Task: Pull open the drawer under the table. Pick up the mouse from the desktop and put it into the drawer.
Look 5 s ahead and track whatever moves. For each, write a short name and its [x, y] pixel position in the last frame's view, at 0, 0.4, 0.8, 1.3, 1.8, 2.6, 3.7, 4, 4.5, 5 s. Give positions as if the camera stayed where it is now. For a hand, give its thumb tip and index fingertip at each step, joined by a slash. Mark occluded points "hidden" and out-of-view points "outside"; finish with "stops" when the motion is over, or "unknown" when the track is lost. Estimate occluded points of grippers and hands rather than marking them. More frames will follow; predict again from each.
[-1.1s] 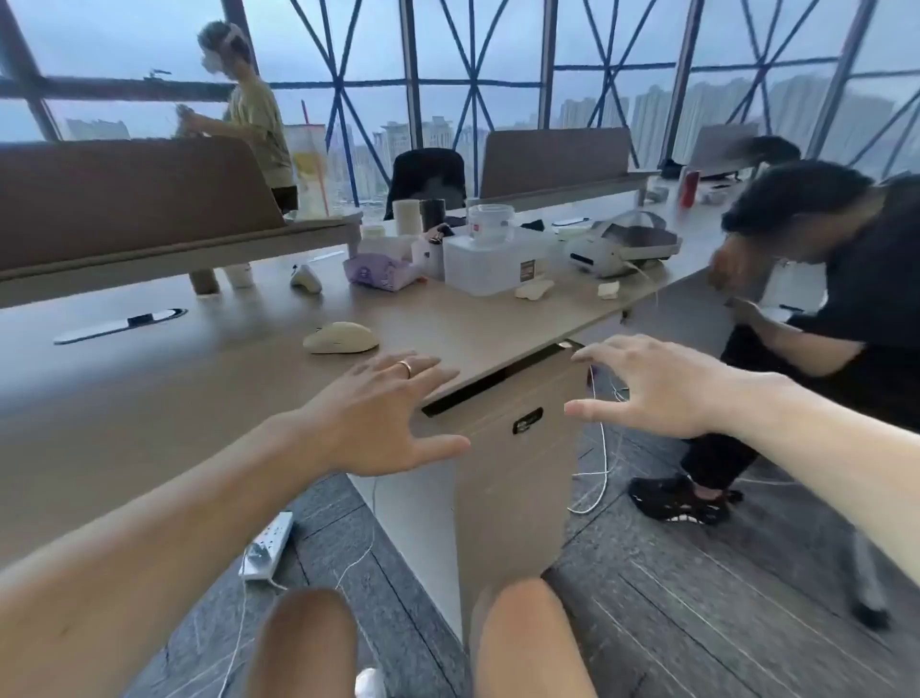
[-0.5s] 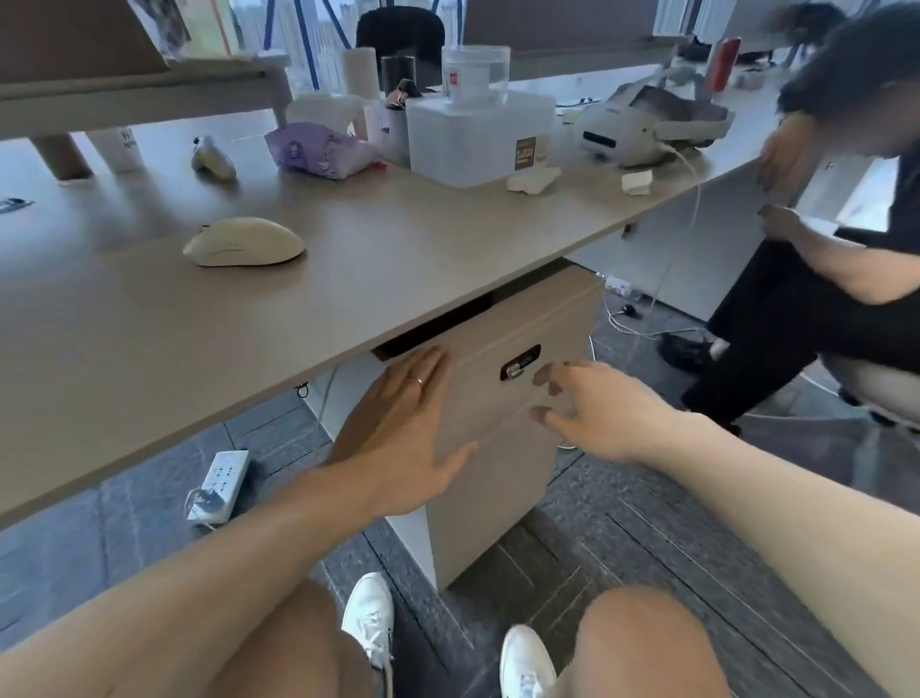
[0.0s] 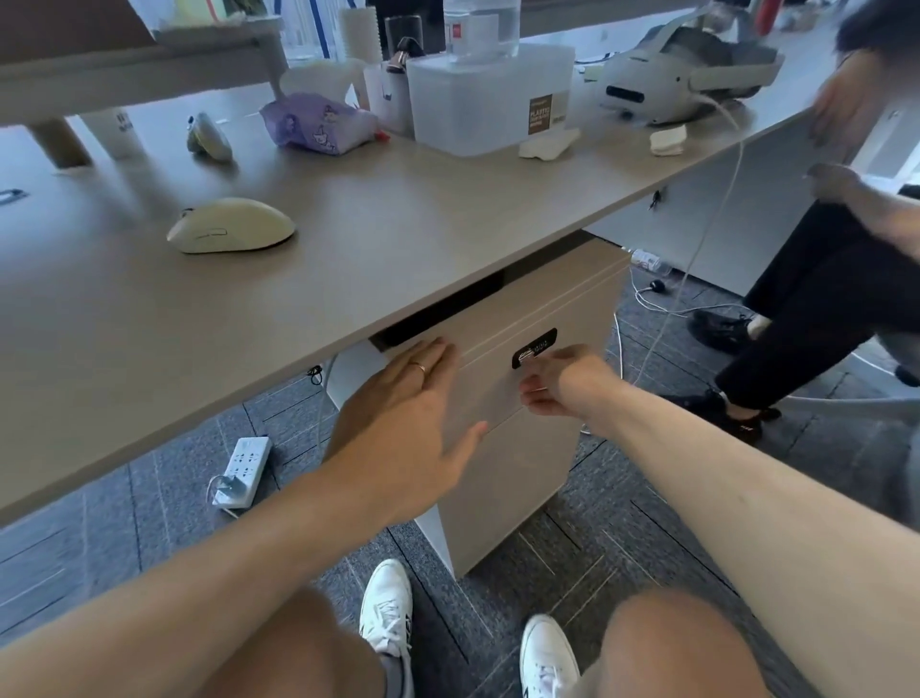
beige drawer with black lock: [529, 353] [529, 351] [538, 368] [589, 414] [602, 445] stops
cream computer mouse: [231, 226] [231, 226] [231, 226] [231, 226] [231, 226] [231, 226] [217, 235] [258, 244] [530, 271] [644, 353]
left hand: [488, 409]/[457, 325] [485, 405]/[458, 331] [480, 401]/[459, 328] [517, 430]/[448, 334] [513, 435]/[452, 339] [385, 270]/[356, 171] [146, 335]/[136, 278] [139, 335]/[138, 281] [218, 353]/[228, 286] [523, 443]/[482, 333]
right hand: [522, 365]/[530, 364] [527, 357]/[527, 364] [549, 371]/[551, 374] [660, 451]/[650, 466] [730, 505]/[710, 515] [577, 279]/[592, 235] [179, 263]/[189, 193] [242, 268]/[217, 222] [516, 292]/[497, 244] [627, 377]/[610, 324]

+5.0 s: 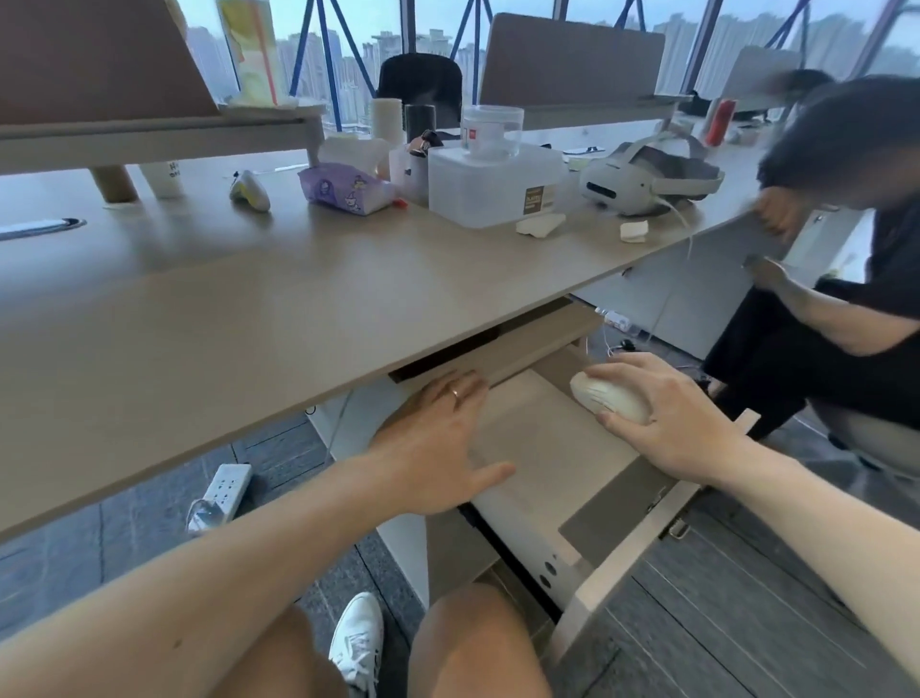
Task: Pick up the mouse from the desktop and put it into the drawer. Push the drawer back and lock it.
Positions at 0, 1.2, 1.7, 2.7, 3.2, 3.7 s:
beige drawer with black lock: [597, 496] [597, 496] [597, 496] [603, 488] [559, 445] [536, 428]
cream computer mouse: [611, 396] [538, 449] [538, 448] [552, 457] [552, 457] hidden
left hand: [517, 461]/[486, 372] [509, 468]/[475, 378] [508, 468]/[475, 378] [520, 461]/[464, 386] [531, 518]/[464, 378] [463, 450]/[452, 389]
right hand: [598, 414]/[586, 373] [534, 467]/[518, 427] [526, 466]/[514, 423] [649, 479]/[668, 461] [591, 432]/[611, 415] [532, 388]/[553, 375]

